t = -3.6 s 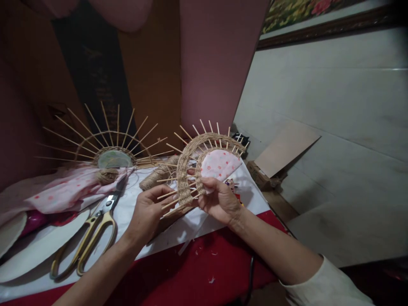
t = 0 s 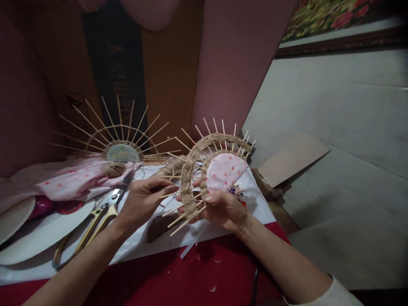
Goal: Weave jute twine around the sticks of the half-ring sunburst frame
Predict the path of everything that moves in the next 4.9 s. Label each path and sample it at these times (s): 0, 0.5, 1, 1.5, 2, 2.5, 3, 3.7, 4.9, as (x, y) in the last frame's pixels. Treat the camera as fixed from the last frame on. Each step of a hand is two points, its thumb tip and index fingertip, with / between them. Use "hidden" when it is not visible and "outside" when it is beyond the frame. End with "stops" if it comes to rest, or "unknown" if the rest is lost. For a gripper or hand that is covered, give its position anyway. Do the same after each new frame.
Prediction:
half-ring sunburst frame with pink dotted fabric: (214, 168) (213, 169) (210, 169) (211, 169) (199, 180) (198, 180) (196, 182) (197, 178) (189, 194)
jute twine strand: (176, 187) (169, 182) (162, 173) (171, 185) (158, 186) (162, 178) (152, 178) (153, 170) (154, 179)
left hand: (176, 189)/(176, 189) (171, 184)/(169, 187) (157, 176)/(156, 176) (172, 188)/(172, 191) (157, 183)/(156, 187) (159, 181)/(160, 181) (160, 184)/(148, 191) (149, 172)/(149, 169) (156, 180)/(151, 187)
right hand: (208, 200)/(193, 184) (207, 206)/(192, 192) (203, 208)/(188, 195) (194, 211)/(181, 197) (203, 222)/(184, 210) (208, 220)/(187, 210) (208, 228)/(188, 219) (202, 217)/(184, 206) (213, 241)/(184, 231)

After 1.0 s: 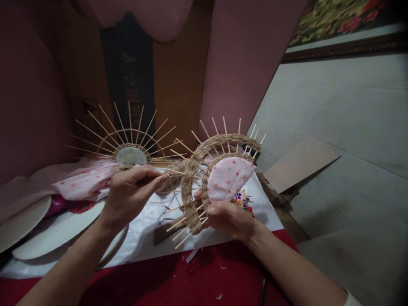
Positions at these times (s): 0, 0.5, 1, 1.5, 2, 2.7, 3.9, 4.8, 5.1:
half-ring sunburst frame with pink dotted fabric: (217, 173) (218, 173) (206, 183) (205, 184) (203, 185) (203, 181) (196, 198) (195, 195) (193, 194)
jute twine strand: (170, 176) (178, 188) (166, 188) (169, 181) (160, 180) (162, 173) (162, 181) (149, 175) (156, 174)
left hand: (165, 178)/(164, 179) (179, 191)/(179, 194) (165, 186)/(164, 189) (167, 184)/(168, 183) (167, 187)/(157, 193) (158, 175)/(158, 171) (164, 182)/(160, 189) (148, 168)/(142, 182) (154, 176)/(152, 178)
right hand: (209, 212)/(194, 198) (200, 214)/(187, 200) (209, 225)/(190, 214) (215, 224)/(193, 213) (214, 232)/(194, 223) (208, 221)/(190, 209) (219, 246)/(191, 234) (217, 235)/(197, 227) (217, 236)/(198, 230)

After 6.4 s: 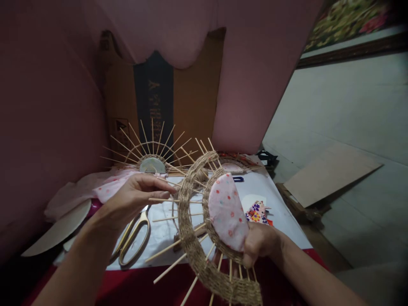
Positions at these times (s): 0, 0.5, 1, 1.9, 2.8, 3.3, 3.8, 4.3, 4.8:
half-ring sunburst frame with pink dotted fabric: (210, 217) (209, 218) (211, 218) (204, 215) (209, 231) (207, 234) (207, 238) (206, 227) (207, 233)
jute twine strand: (175, 192) (175, 187) (173, 188) (177, 185) (172, 180) (164, 181) (163, 180) (176, 185) (173, 170)
left hand: (172, 195)/(173, 190) (181, 194)/(173, 198) (173, 185)/(165, 193) (178, 187)/(176, 192) (174, 184)/(170, 179) (166, 179)/(153, 192) (163, 181)/(163, 180) (174, 190)/(177, 189) (173, 166)/(178, 170)
right hand: (247, 267)/(217, 252) (247, 264)/(209, 242) (247, 262)/(214, 246) (233, 256)/(210, 238) (252, 283)/(214, 264) (251, 287)/(224, 267) (250, 283)/(233, 257) (239, 269)/(226, 244) (247, 280)/(231, 255)

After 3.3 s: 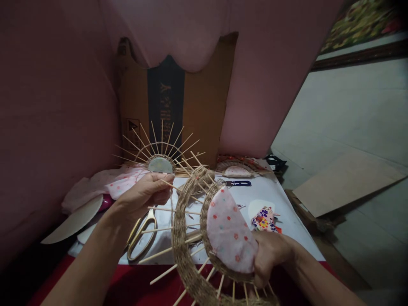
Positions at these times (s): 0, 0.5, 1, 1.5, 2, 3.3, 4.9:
jute twine strand: (173, 180) (172, 180) (185, 185) (183, 170) (179, 166) (182, 164) (187, 174)
left hand: (176, 178)/(163, 190) (172, 180)/(172, 180) (182, 190)/(185, 189) (183, 166)/(187, 171) (179, 164)/(177, 166) (182, 158)/(182, 164) (184, 175)/(182, 174)
right hand: (259, 294)/(230, 271) (257, 290)/(239, 262) (246, 274)/(233, 247) (254, 286)/(238, 260) (254, 290)/(233, 259) (263, 302)/(231, 268) unknown

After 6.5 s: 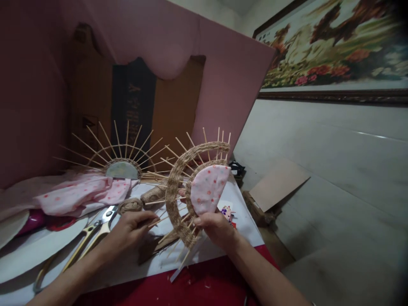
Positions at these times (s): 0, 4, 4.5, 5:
half-ring sunburst frame with pink dotted fabric: (198, 187) (255, 185) (219, 182) (186, 206)
jute twine strand: (158, 220) (191, 205) (191, 205) hidden
right hand: (198, 222)/(194, 221) (235, 193)/(235, 189) (219, 203)/(208, 195) (204, 233)/(191, 231)

